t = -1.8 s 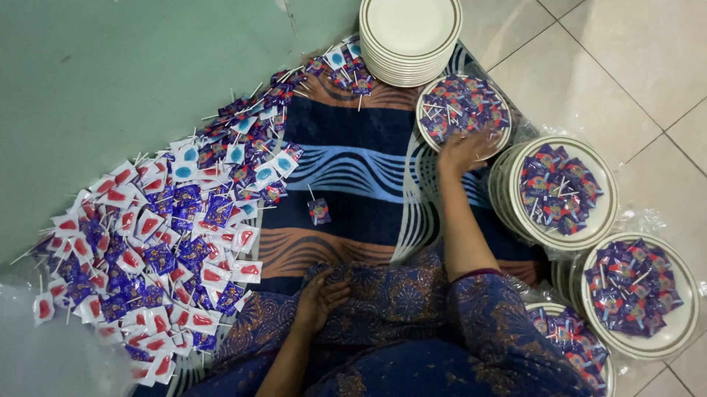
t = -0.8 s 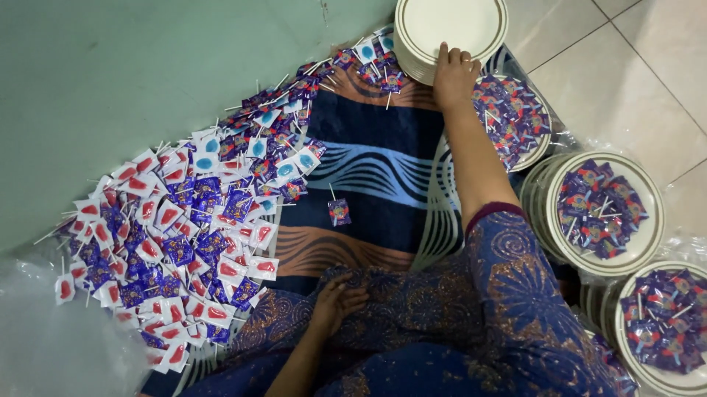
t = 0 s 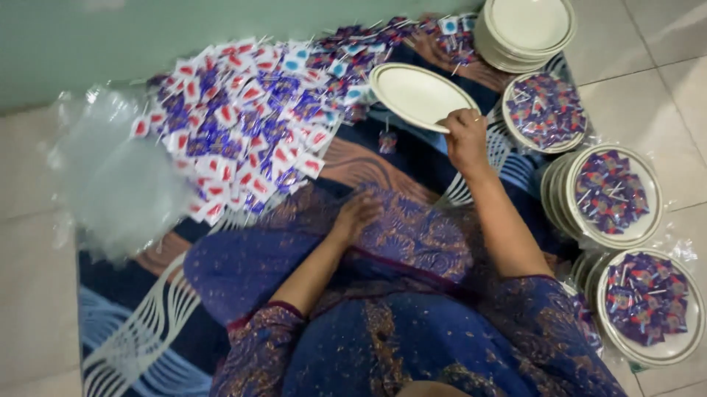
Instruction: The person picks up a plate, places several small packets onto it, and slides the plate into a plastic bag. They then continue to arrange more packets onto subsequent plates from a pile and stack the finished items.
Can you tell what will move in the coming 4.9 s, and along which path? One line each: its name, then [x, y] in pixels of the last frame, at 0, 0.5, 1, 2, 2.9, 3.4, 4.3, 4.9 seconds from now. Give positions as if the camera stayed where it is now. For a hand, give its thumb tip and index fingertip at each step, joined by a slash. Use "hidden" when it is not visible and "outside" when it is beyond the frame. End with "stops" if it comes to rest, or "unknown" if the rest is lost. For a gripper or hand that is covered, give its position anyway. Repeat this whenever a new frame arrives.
cream plate with striped rim: [424, 97] [321, 182] [313, 177] [349, 180] [352, 224] [346, 268] [361, 268] [362, 276]
clear plastic bag: hidden hidden hidden [121, 192] [211, 160] [283, 155] [362, 177] [367, 174]
left hand: [367, 202]/[369, 191] [290, 187]/[303, 183] [295, 194]/[293, 181] [145, 259]/[120, 257] [184, 130]/[171, 148] [290, 166]/[273, 170] [326, 209]/[325, 201] [327, 205]/[330, 192]
right hand: [441, 125]/[439, 126] [351, 202]/[347, 205] [369, 188]/[356, 175] [386, 204]/[384, 189] [404, 227]/[385, 210] [397, 244]/[383, 227] [404, 239]/[391, 236] [408, 251]/[396, 248]

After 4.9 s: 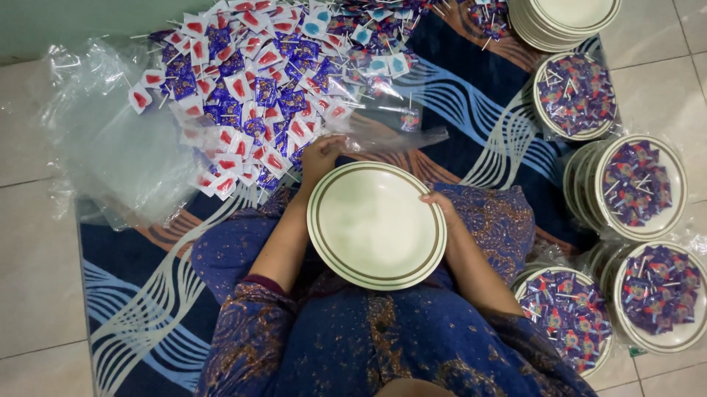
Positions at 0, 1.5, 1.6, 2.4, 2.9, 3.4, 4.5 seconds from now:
cream plate with striped rim: [377, 225] [376, 223] [376, 223] [381, 215] [376, 201] [377, 186] [369, 181]
clear plastic bag: [387, 116] [379, 116] [380, 117] [320, 97] [314, 106] [331, 110] [333, 138]
left hand: [343, 149]/[346, 136] [343, 161]/[349, 152] [342, 160]/[348, 148] [331, 154]/[331, 149] [329, 150]/[332, 141] [321, 160]/[332, 150] [325, 177]/[307, 146]
right hand: [424, 200]/[410, 198] [422, 202]/[406, 199] [422, 202]/[406, 198] [427, 196]/[415, 197] [420, 190]/[404, 190] [420, 184]/[405, 181] [411, 190]/[409, 191]

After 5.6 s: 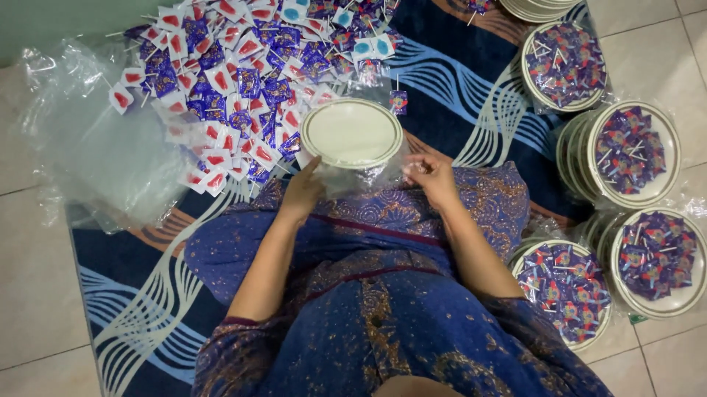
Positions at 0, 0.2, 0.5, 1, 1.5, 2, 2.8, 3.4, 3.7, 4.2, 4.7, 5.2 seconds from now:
cream plate with striped rim: [351, 133] [351, 139] [354, 151] [353, 151] [348, 135] [348, 134] [351, 137] [352, 137] [351, 140] [352, 140] stops
clear plastic bag: [353, 141] [354, 149] [356, 162] [355, 160] [350, 147] [356, 154] [356, 146] stops
left hand: [322, 184]/[320, 156] [334, 205]/[324, 172] [337, 216]/[332, 196] [309, 193]/[317, 186] [322, 170]/[322, 165] [327, 211]/[327, 206] [308, 179]/[309, 169] [336, 197]/[331, 191] [302, 170]/[307, 170] [336, 181]/[331, 177] [313, 163]/[320, 163] [320, 165]/[318, 165]
right hand: [401, 172]/[406, 155] [402, 191]/[408, 162] [411, 177]/[413, 177] [390, 201]/[390, 191] [400, 162]/[392, 154] [417, 203]/[417, 206] [401, 185]/[405, 173] [417, 145]/[417, 149] [385, 193]/[391, 169] [407, 145]/[406, 142] [409, 148]/[407, 148] [401, 153]/[403, 143]

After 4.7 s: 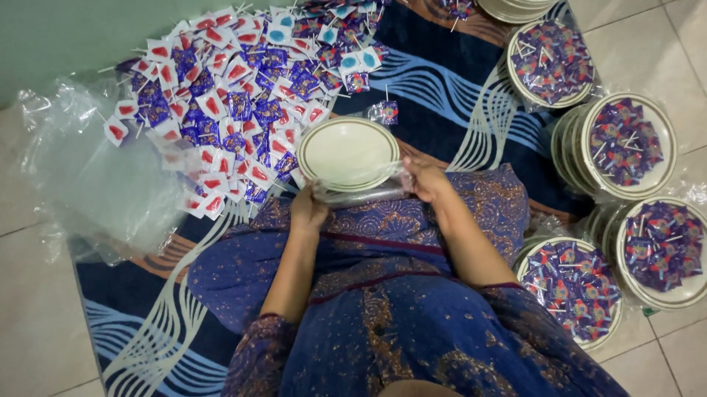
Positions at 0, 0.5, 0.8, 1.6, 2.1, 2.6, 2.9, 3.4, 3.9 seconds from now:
left hand: [309, 182]/[316, 180] [316, 184]/[314, 183] [303, 181]/[304, 179] [308, 171]/[317, 178] [311, 184]/[309, 185] [310, 182]/[314, 190] [313, 180]/[317, 189] [299, 168]/[307, 170] [300, 173]/[303, 171]
right hand: [403, 160]/[401, 160] [395, 166]/[397, 156] [387, 183]/[396, 162] [402, 155]/[399, 161] [389, 173]/[396, 162] [397, 168]/[395, 165] [401, 163]/[399, 160] [411, 146]/[405, 145] [394, 158]/[396, 156]

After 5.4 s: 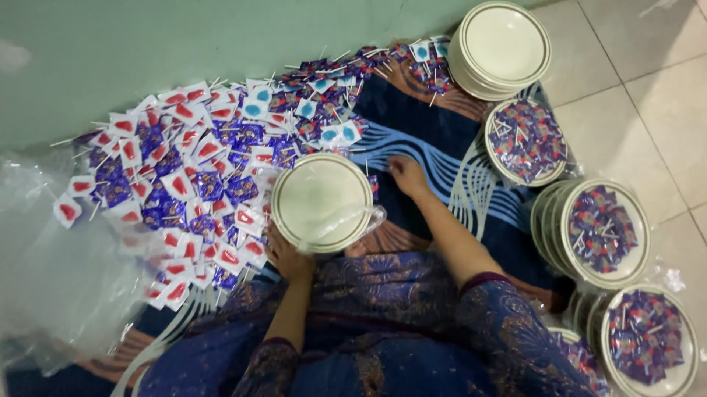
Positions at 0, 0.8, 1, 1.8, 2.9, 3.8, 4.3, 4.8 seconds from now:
bunch of purple and blue lollipop packets: [431, 64] [428, 48] [425, 73] [405, 135] [396, 137] [389, 156] [408, 150] [385, 147]
left hand: [301, 237]/[280, 222] [319, 237]/[289, 218] [321, 239]/[286, 217] [322, 237]/[289, 217] [309, 224]/[290, 208] [322, 237]/[292, 217] [307, 222]/[290, 210] [308, 226]/[292, 213]
right hand: [388, 165]/[387, 158] [402, 56]/[417, 40] [397, 95]/[411, 73] [406, 61]/[423, 44] [380, 124]/[382, 103] [350, 81]/[343, 55] [410, 161]/[399, 144] [334, 97]/[304, 63]

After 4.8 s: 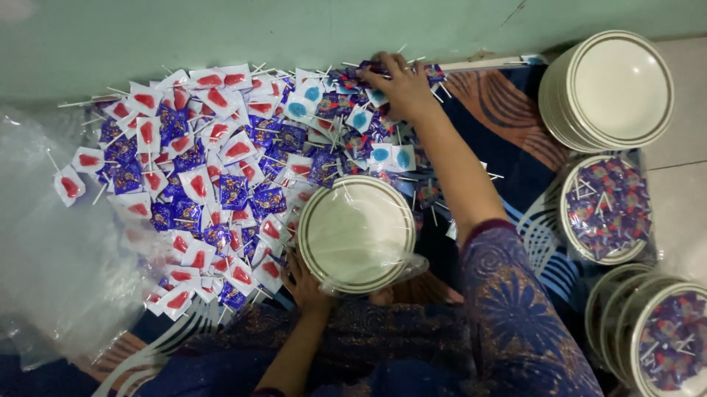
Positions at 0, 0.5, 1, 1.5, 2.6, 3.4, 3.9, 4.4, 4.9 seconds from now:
bunch of purple and blue lollipop packets: [433, 193] [442, 184] [451, 202] [466, 200] [466, 200] [462, 245] [486, 253] stops
small handful of wrapped lollipops: hidden hidden hidden hidden hidden hidden [438, 236] [461, 262] [422, 285]
left hand: [326, 266]/[312, 245] [327, 264]/[313, 244] [323, 266]/[311, 245] [329, 268]/[315, 246] [337, 275]/[310, 247] [314, 278]/[302, 261] [327, 321]/[320, 308] [350, 320]/[352, 311] [425, 300]/[406, 273]
right hand: [387, 120]/[362, 75] [414, 120]/[413, 120] [420, 194]/[415, 153] [365, 136]/[364, 100] [396, 120]/[413, 77] [419, 234]/[414, 219] [430, 267]/[436, 242] [463, 259]/[474, 250] [426, 273]/[430, 272]

